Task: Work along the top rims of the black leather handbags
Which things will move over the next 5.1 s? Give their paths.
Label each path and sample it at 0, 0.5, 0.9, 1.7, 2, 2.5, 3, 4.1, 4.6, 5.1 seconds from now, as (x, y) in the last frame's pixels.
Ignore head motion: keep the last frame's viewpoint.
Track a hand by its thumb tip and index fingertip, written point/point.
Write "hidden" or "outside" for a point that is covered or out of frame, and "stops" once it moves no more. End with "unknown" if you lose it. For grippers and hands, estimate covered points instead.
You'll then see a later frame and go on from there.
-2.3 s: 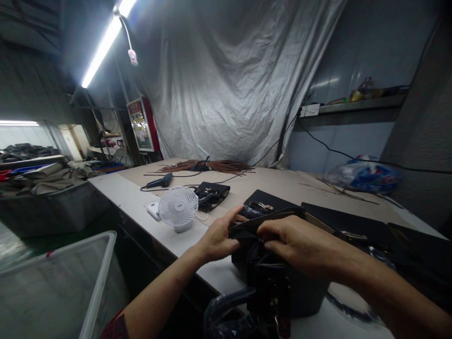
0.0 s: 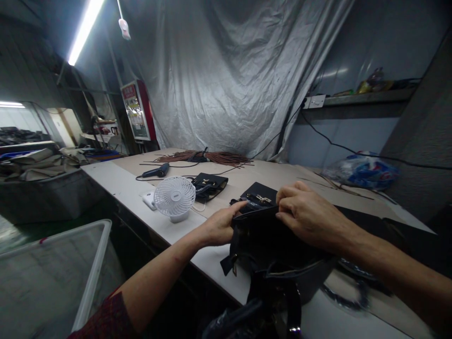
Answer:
black leather handbag: (279, 254) (284, 255) (282, 255) (281, 255) (283, 255) (283, 256) (271, 248) (271, 242) (271, 244) (267, 246)
left hand: (248, 234)/(255, 205) (252, 228)/(256, 208) (249, 210)/(248, 205) (249, 207)/(245, 206) (254, 205)/(252, 203) (269, 201)/(271, 201) (260, 201)/(257, 202) (260, 204)/(271, 201) (263, 206)/(273, 203) (272, 199)/(271, 198)
right hand: (279, 212)/(286, 224) (280, 204)/(282, 214) (279, 202)/(283, 212) (279, 201)/(282, 210) (282, 200)/(283, 208) (282, 199)/(281, 203) (280, 195)/(286, 199) (291, 194)/(289, 198) (289, 193)/(286, 186) (283, 195)/(279, 194)

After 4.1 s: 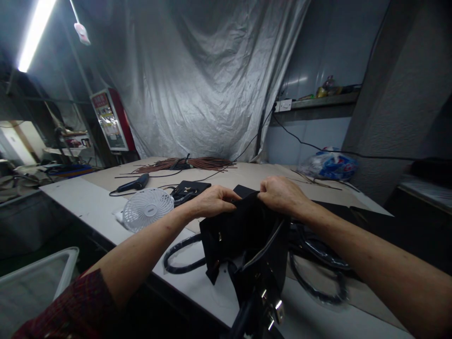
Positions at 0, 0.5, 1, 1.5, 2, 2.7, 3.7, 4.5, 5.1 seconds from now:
black leather handbag: (249, 250) (248, 252) (245, 255) (239, 255) (260, 261) (255, 256) (258, 257) (258, 257) (267, 258)
left hand: (234, 211)/(246, 206) (236, 213)/(247, 208) (246, 204)/(245, 202) (225, 197)/(223, 201) (238, 208)/(255, 198) (239, 202)/(234, 201) (238, 200)/(238, 201) (238, 199)/(238, 200) (239, 210)/(235, 190)
right hand: (265, 196)/(263, 199) (262, 195)/(260, 188) (257, 197)/(254, 197) (256, 182)/(254, 168) (283, 260)/(295, 223) (294, 222)/(292, 218) (293, 211)/(295, 212) (263, 201)/(262, 202) (254, 200)/(257, 205)

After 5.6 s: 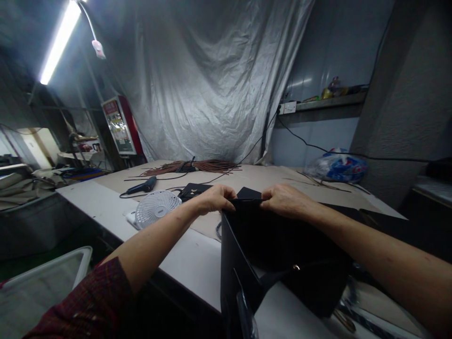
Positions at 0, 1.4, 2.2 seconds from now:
black leather handbag: (275, 259) (272, 261) (247, 239)
left hand: (234, 211)/(237, 205) (244, 205)/(240, 207) (237, 195)/(230, 197)
right hand: (265, 205)/(265, 209) (265, 205)/(265, 208) (286, 240)/(289, 241)

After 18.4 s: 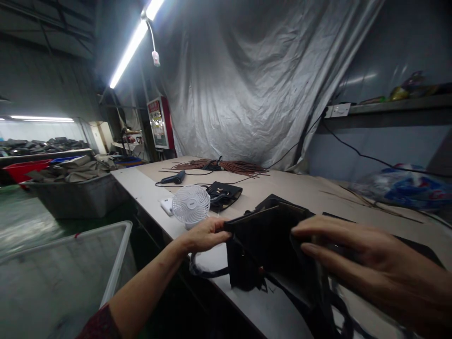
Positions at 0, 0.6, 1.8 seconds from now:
left hand: (232, 238)/(243, 237) (231, 237)/(243, 217) (241, 219)/(240, 226)

